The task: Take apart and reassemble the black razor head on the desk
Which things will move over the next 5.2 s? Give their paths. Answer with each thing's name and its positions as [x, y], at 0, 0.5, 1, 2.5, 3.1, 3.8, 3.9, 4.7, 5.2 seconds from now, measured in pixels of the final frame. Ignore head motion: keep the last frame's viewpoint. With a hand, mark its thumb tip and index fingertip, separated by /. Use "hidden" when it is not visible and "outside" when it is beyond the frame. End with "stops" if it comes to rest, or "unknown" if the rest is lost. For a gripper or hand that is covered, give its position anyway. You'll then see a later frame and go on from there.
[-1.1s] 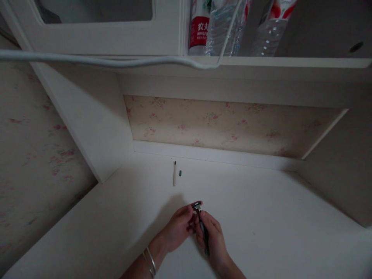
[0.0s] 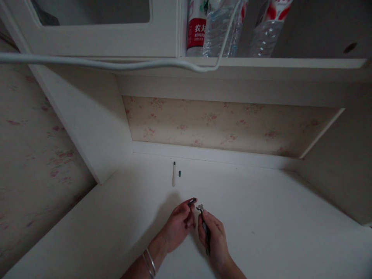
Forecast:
black and silver razor handle: [206, 229] [212, 213] [235, 194] [253, 187] [251, 189] [235, 184] [225, 185] [200, 179] [204, 187]
black and green razor cartridge: [192, 201] [190, 200] [194, 203] [200, 212] [198, 207] [197, 205] [196, 204] [181, 191] [183, 191]
left hand: [188, 205]/[195, 201] [189, 204]/[192, 199] [196, 211]/[194, 199] [199, 213]/[198, 208] [195, 209]/[195, 204] [193, 206]/[193, 202] [192, 206]/[193, 202] [178, 195]/[180, 191] [178, 196]/[179, 192]
right hand: [203, 211]/[199, 226] [213, 203]/[206, 202] [231, 189]/[232, 189] [250, 186]/[253, 187] [238, 191]/[236, 192] [235, 187]/[232, 187] [225, 186]/[223, 186] [189, 181]/[188, 177] [171, 182]/[173, 176]

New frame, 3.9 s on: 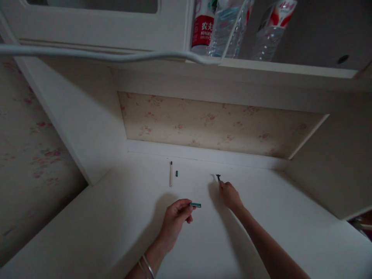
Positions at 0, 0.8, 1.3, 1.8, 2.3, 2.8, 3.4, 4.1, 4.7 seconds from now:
black and silver razor handle: [221, 184] [199, 179] [202, 187] stops
black and green razor cartridge: [195, 205] [181, 192] [182, 192] [182, 192] [183, 192] [189, 199] [188, 198] stops
white toothbrush with dark bristles: [171, 174] [171, 174] [170, 172] [188, 184] [190, 214] [188, 217] [189, 214] stops
left hand: [192, 207]/[192, 203] [177, 196]/[179, 192] [177, 197]/[179, 192] [177, 196]/[179, 192] [180, 196]/[180, 192] [184, 202]/[185, 197] stops
right hand: [222, 186]/[220, 186] [187, 181]/[186, 177] [168, 182]/[170, 176] [190, 196]/[187, 190] [187, 221]/[188, 234] [186, 220]/[186, 237] [189, 216]/[190, 232] stops

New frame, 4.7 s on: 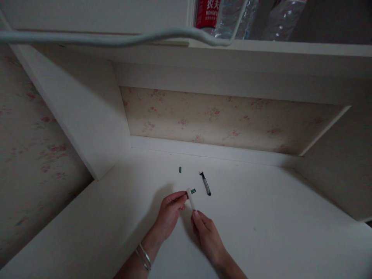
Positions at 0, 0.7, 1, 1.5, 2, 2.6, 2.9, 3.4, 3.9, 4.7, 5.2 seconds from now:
right hand: [194, 211]/[195, 228] [195, 210]/[195, 227] [191, 214]/[192, 232] [191, 215]/[188, 232] [191, 216]/[187, 233] [192, 214]/[188, 232] [194, 213]/[188, 231] [198, 209]/[194, 225] [198, 209]/[193, 224] [198, 208]/[193, 222] [193, 211]/[190, 227]

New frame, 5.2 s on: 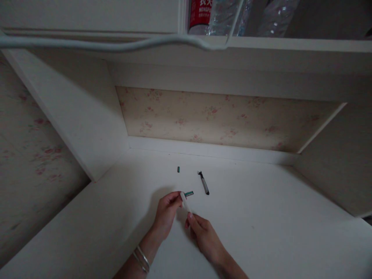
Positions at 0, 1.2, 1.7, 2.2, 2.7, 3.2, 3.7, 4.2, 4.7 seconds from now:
black and green razor cartridge: [188, 194] [188, 192] [188, 193] [187, 193] [187, 193] [187, 192] [193, 198] [194, 200] [196, 201]
white toothbrush with dark bristles: [188, 212] [190, 208] [186, 212] [194, 206] [193, 206] [209, 194] [246, 189] [247, 184] [248, 184]
left hand: [184, 195]/[185, 195] [184, 196]/[185, 195] [184, 196]/[185, 196] [185, 196]/[185, 194] [184, 196]/[184, 194] [182, 196]/[184, 193] [188, 200]/[189, 198] [190, 201]/[191, 199] [191, 203]/[193, 201]
right hand: [191, 211]/[188, 227] [191, 210]/[188, 227] [190, 211]/[187, 228] [193, 208]/[190, 223] [195, 208]/[192, 224] [213, 200]/[211, 194] [248, 191]/[244, 189] [246, 185]/[248, 185] [247, 181]/[245, 181]

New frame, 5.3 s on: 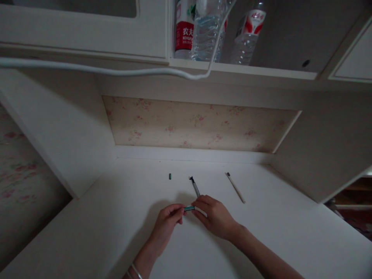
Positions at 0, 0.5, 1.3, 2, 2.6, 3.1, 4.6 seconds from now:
black and green razor cartridge: [189, 208] [193, 206] [244, 185] [239, 183] [241, 184] [241, 183] hidden
right hand: [195, 211]/[191, 208] [198, 211]/[195, 209] [245, 186]/[245, 189] [242, 185]/[241, 187] [243, 186]/[243, 187] [242, 186]/[241, 188] [229, 178]/[228, 180]

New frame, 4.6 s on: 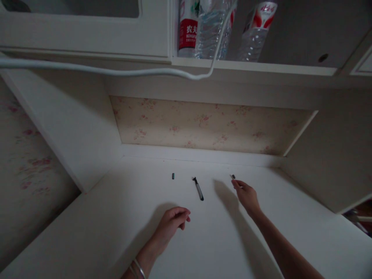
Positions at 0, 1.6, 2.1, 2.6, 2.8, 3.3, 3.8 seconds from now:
black and silver razor handle: [199, 190] [200, 194] [189, 223] [188, 232] [189, 233] [189, 230] [189, 228]
black and green razor cartridge: [173, 176] hidden [176, 198] [179, 201] [181, 203] [185, 207] [185, 207]
left hand: [189, 213]/[191, 215] [175, 191]/[178, 188] [171, 200]/[174, 193] [174, 203]/[177, 196] [176, 206]/[180, 198] [179, 210]/[184, 202] [180, 212]/[183, 204]
right hand: [234, 181]/[232, 183] [201, 194]/[199, 186] [191, 210]/[185, 212] [189, 215]/[183, 227] [189, 216]/[184, 229] [189, 216]/[184, 227] [188, 216]/[182, 226]

